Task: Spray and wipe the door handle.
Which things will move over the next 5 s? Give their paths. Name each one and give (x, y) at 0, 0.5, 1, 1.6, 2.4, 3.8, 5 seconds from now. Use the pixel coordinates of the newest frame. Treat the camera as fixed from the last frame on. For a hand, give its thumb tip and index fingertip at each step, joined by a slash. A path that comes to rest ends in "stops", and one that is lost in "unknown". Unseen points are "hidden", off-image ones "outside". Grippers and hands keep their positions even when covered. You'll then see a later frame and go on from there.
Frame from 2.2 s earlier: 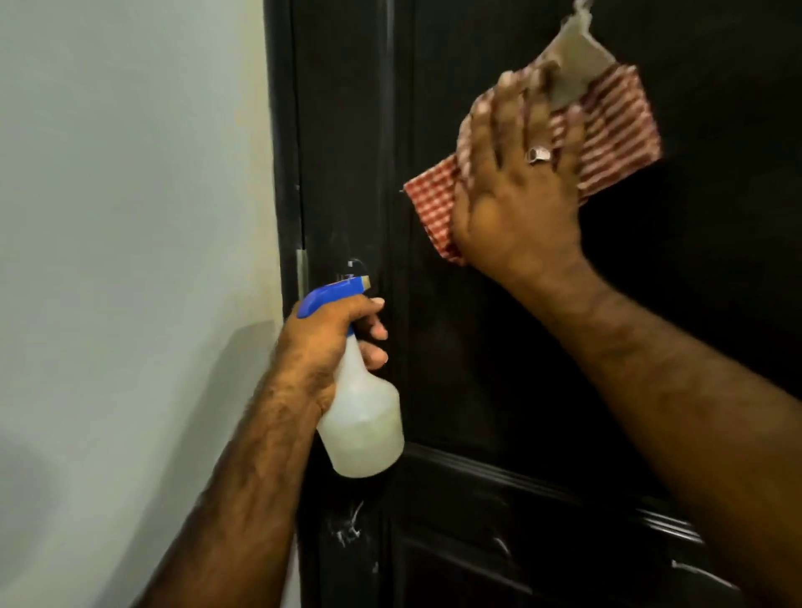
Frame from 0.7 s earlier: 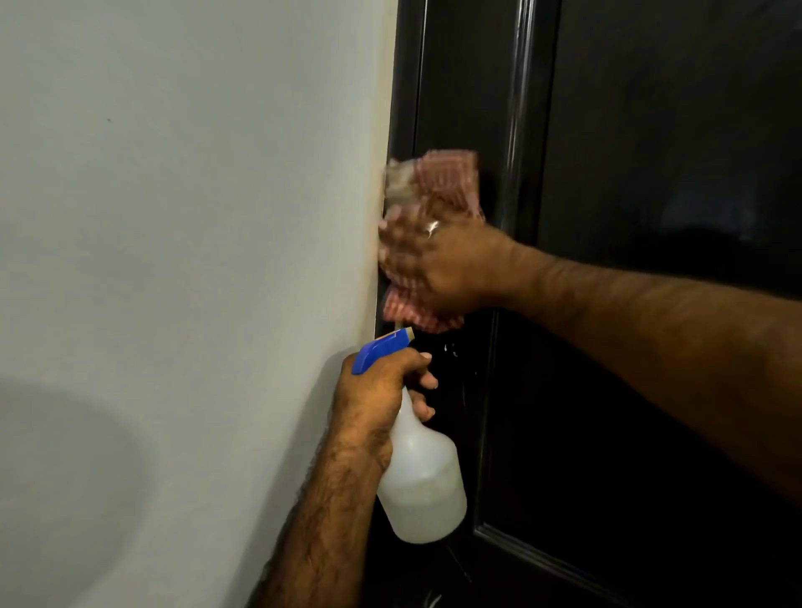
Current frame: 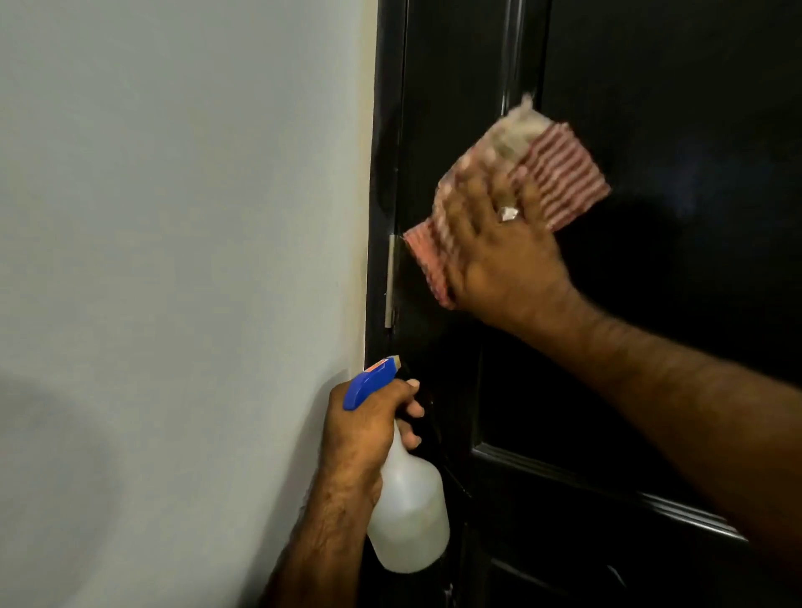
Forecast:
white spray bottle with blue trigger head: (405, 483) (392, 541) (382, 570) outside outside outside outside
red and white checkered cloth: (508, 182) (473, 251) (462, 308) (436, 379) (424, 532) (433, 498) (434, 477)
left hand: (410, 383)/(413, 380) (404, 442)/(415, 447) (394, 464)/(395, 456) (391, 514)/(394, 520) (387, 588)/(383, 587) outside (410, 561)/(415, 574)
right hand: (448, 246)/(451, 191) (424, 309)/(424, 253) (421, 364)/(414, 312) (418, 434)/(404, 383) (446, 576)/(423, 543) (421, 553)/(413, 501) (428, 537)/(421, 487)

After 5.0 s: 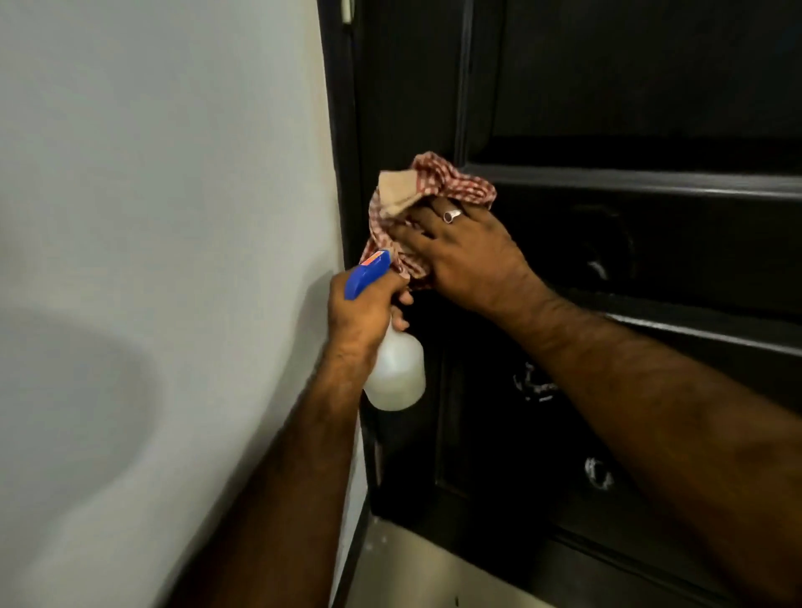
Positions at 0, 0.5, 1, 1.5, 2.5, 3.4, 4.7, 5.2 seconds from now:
white spray bottle with blue trigger head: (393, 350) (436, 316) (428, 294) (397, 273) (777, 459) outside outside outside
red and white checkered cloth: (420, 207) (675, 206) (588, 175) (474, 159) outside outside outside outside
left hand: (397, 280)/(403, 288) (471, 229)/(471, 225) (462, 205)/(464, 205) (427, 175)/(425, 169) outside outside outside outside
right hand: (415, 263)/(406, 223) (627, 282)/(633, 215) (573, 230)/(562, 181) (451, 224)/(445, 179) outside outside outside outside

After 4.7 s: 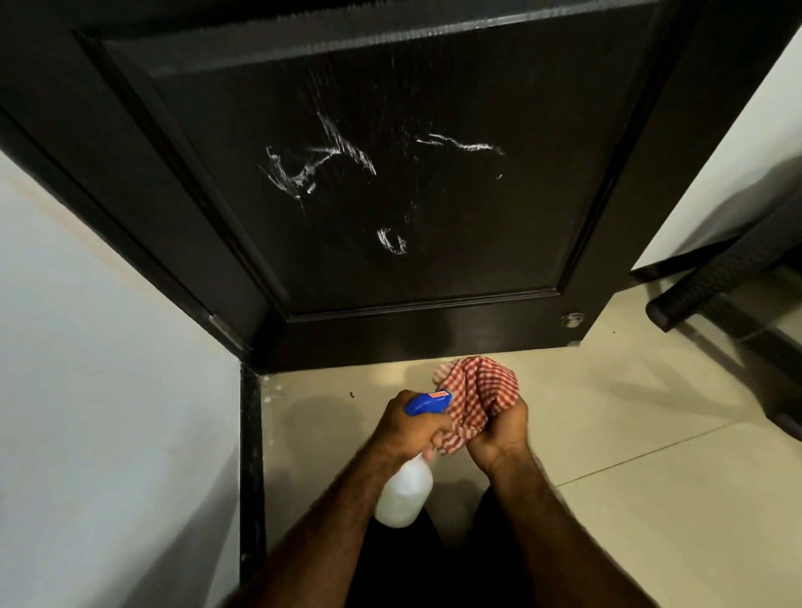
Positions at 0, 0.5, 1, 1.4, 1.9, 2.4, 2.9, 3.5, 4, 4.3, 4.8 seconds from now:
white spray bottle with blue trigger head: (406, 476) (424, 417) (378, 6) (333, 40) (297, 36) (269, 31) (290, 12) outside outside outside outside
red and white checkered cloth: (476, 396) (482, 352) outside outside outside outside outside outside outside outside outside
left hand: (445, 424)/(443, 431) (463, 366)/(456, 373) outside outside outside outside outside outside outside outside outside
right hand: (493, 382)/(460, 374) (485, 346)/(458, 342) outside outside outside outside outside outside outside outside outside

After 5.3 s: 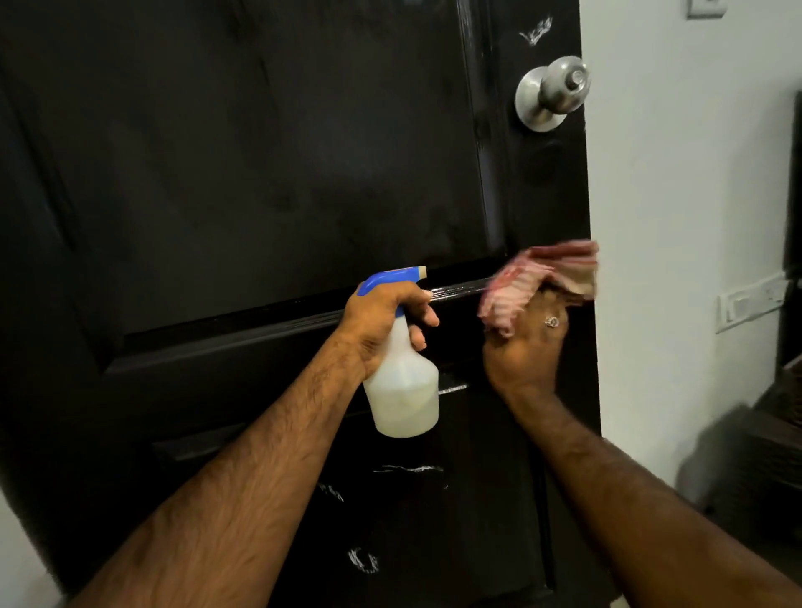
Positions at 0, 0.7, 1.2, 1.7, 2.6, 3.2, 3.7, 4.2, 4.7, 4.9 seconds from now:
white spray bottle with blue trigger head: (401, 370) (369, 399) (397, 501) (363, 507) (130, 585) (264, 535) (122, 585) (233, 556) (446, 558) outside
red and white checkered cloth: (539, 278) (548, 290) (537, 377) (497, 380) (202, 441) (485, 365) (245, 429) (308, 409) (515, 451) (550, 576)
dark paneled door with silver knob: (301, 232) (301, 232) (301, 232) (330, 347) (324, 323) (327, 333) (322, 336) (325, 322) (424, 495) (424, 495)
left hand: (427, 298)/(426, 302) (401, 326)/(399, 333) (422, 426)/(422, 435) (369, 429)/(368, 413) (133, 499)/(141, 495) (279, 457)/(277, 463) (128, 501)/(131, 492) (248, 477)/(250, 469) (461, 494)/(460, 485) (506, 583)/(498, 590)
right hand: (495, 317)/(510, 288) (513, 342)/(526, 309) (515, 393)/(527, 372) (472, 398)/(480, 381) (189, 476)/(187, 455) (465, 384)/(476, 367) (217, 462)/(226, 445) (318, 437)/(311, 415) (520, 454)/(511, 437) (569, 583)/(547, 563)

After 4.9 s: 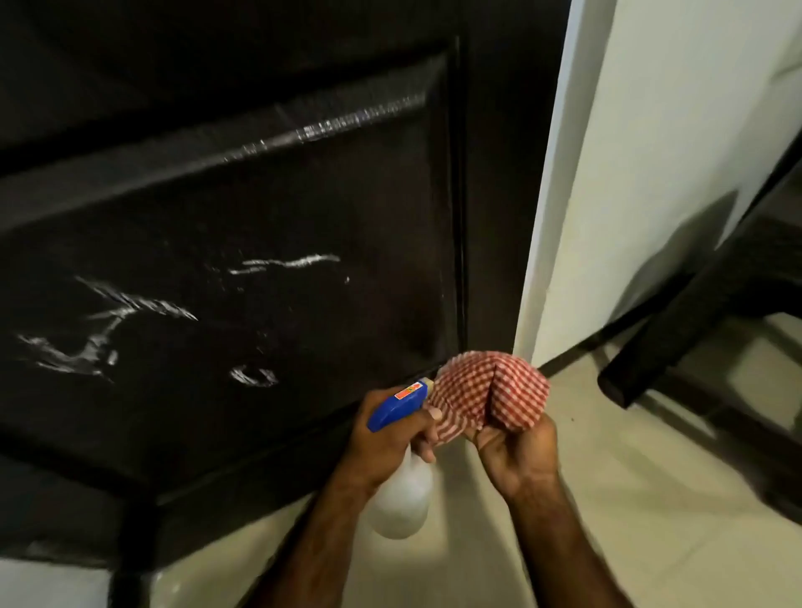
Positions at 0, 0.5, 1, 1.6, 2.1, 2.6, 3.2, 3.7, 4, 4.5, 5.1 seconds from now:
white spray bottle with blue trigger head: (402, 476) (415, 592) (421, 595) (423, 601) (440, 551) (436, 376) (407, 300) (398, 264) (369, 221) (378, 221) (371, 210)
red and white checkered cloth: (489, 392) (466, 504) (465, 499) (462, 501) (480, 449) (518, 211) (505, 187) (518, 197) outside (508, 36) (537, 43)
dark paneled door with silver knob: (263, 176) (263, 176) (263, 176) (263, 176) (263, 176) (295, 150) (217, 21) outside outside outside outside
left hand: (440, 416)/(429, 424) (442, 527)/(437, 536) (449, 529)/(440, 526) (448, 538)/(437, 534) (462, 492)/(454, 502) (458, 310)/(453, 321) (424, 215)/(426, 203) (415, 167)/(414, 168) (391, 109)/(390, 108) (416, 112)/(413, 134) (401, 82)/(396, 76)
right hand: (510, 398)/(487, 380) (479, 500)/(452, 487) (485, 498)/(460, 487) (481, 499)/(456, 491) (478, 461)/(466, 455) (504, 213)/(528, 188) (476, 205)/(500, 169) (485, 212)/(511, 178) outside (477, 53)/(510, 21) (508, 43)/(548, 24)

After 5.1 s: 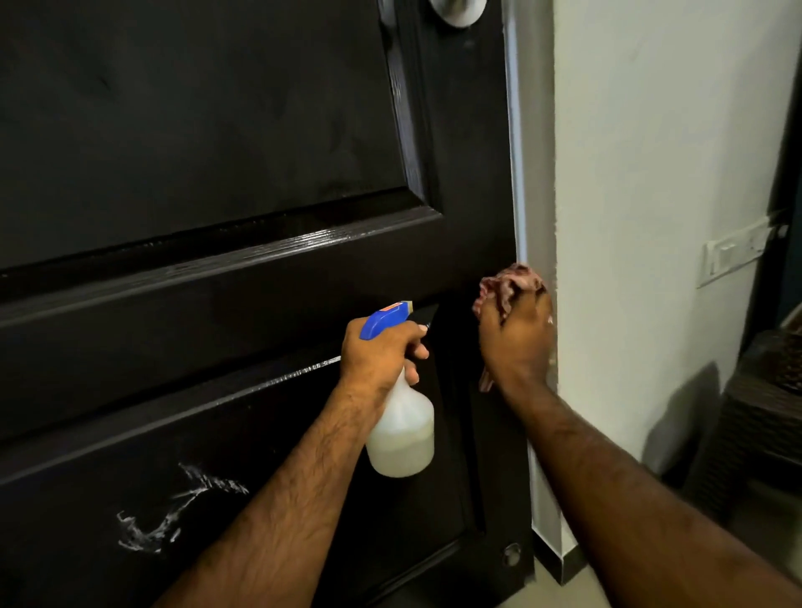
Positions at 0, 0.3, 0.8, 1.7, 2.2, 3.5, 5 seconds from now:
white spray bottle with blue trigger head: (400, 410) (407, 395) (416, 461) (447, 576) (438, 552) outside outside
red and white checkered cloth: (509, 292) (470, 230) (504, 374) (484, 408) (470, 439) (506, 555) (511, 562)
dark paneled door with silver knob: (251, 263) (261, 258) (273, 279) (332, 382) (321, 375) (328, 410) (369, 476)
left hand: (420, 326)/(417, 323) (425, 314)/(422, 310) (434, 381)/(432, 376) (447, 520)/(443, 522) (439, 491)/(437, 497) (458, 550)/(445, 555) outside
right hand: (489, 294)/(515, 279) (452, 275)/(451, 239) (478, 388)/(485, 370) (466, 427)/(465, 401) (462, 454)/(467, 441) (503, 567)/(504, 539) (510, 539)/(516, 540)

